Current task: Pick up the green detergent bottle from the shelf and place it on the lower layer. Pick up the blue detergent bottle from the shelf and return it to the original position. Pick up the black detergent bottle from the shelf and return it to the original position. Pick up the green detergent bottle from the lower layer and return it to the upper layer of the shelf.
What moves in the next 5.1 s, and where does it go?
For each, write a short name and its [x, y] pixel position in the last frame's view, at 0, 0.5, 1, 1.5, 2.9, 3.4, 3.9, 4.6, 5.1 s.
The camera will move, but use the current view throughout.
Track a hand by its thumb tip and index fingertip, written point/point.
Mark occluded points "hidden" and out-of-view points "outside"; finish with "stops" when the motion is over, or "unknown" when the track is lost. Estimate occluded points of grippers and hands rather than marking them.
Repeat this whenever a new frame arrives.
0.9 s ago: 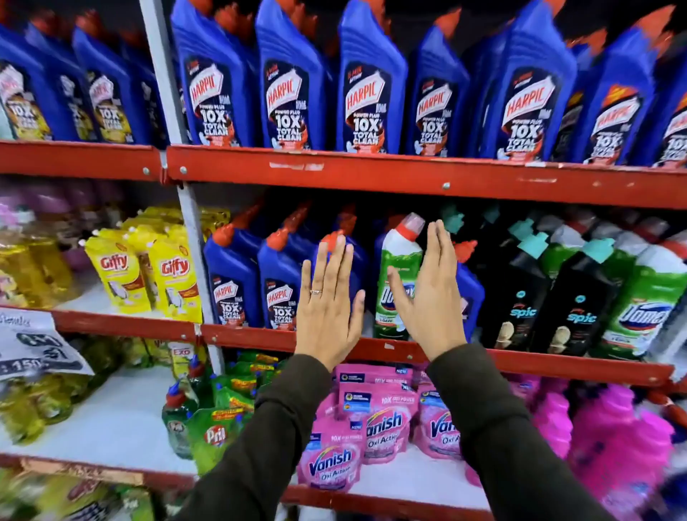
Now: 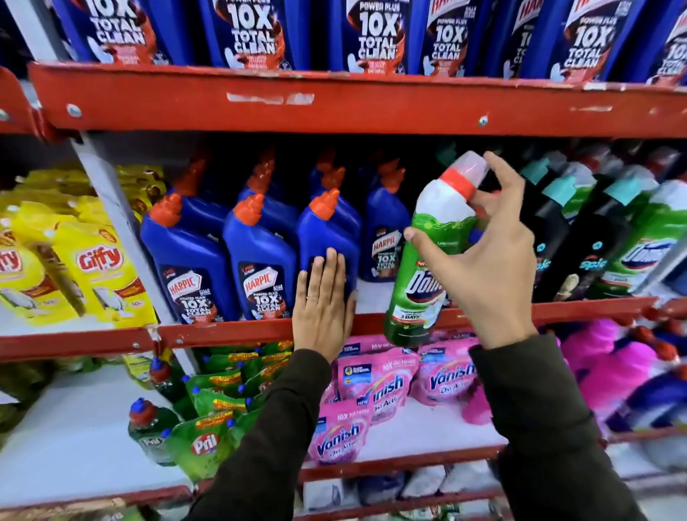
green Domex bottle with red cap: [432, 258] [401, 403] [402, 406] [402, 412] [402, 412] [402, 412] [402, 412] [402, 412] [415, 400]
blue Harpic bottle with orange cap: [465, 247] [465, 247] [465, 247] [458, 245] [397, 256] stops
black Spic bottle with teal cap: [588, 245] [588, 245] [588, 245] [588, 245] [586, 243] [600, 224] [471, 247] [465, 250] [465, 250]
right hand: [413, 229]/[493, 159] [385, 398]/[418, 357] [381, 406]/[419, 363] [436, 238]/[486, 213] [575, 209]/[622, 206] [584, 183]/[642, 170] [453, 208]/[497, 196] [400, 331]/[437, 318] [406, 387]/[432, 361]

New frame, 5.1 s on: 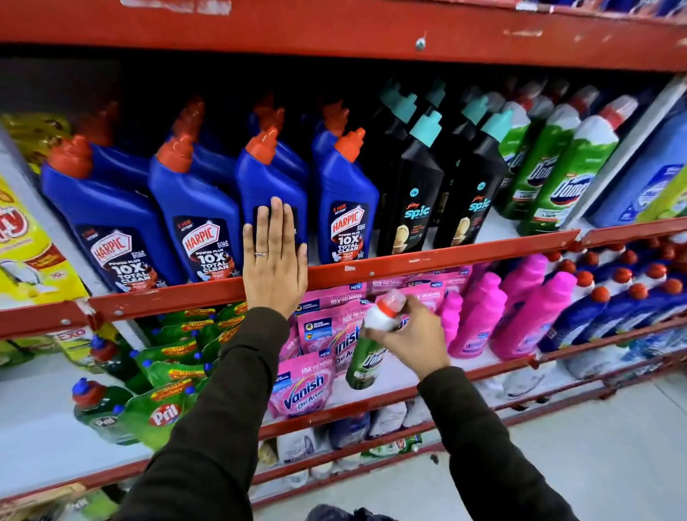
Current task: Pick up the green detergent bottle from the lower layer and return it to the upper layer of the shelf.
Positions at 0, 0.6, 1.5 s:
green Domex bottle with red cap: [372, 344] [556, 169] [527, 171]
right hand: [364, 335]/[387, 307] [546, 148]/[602, 135] [517, 172]/[563, 143]

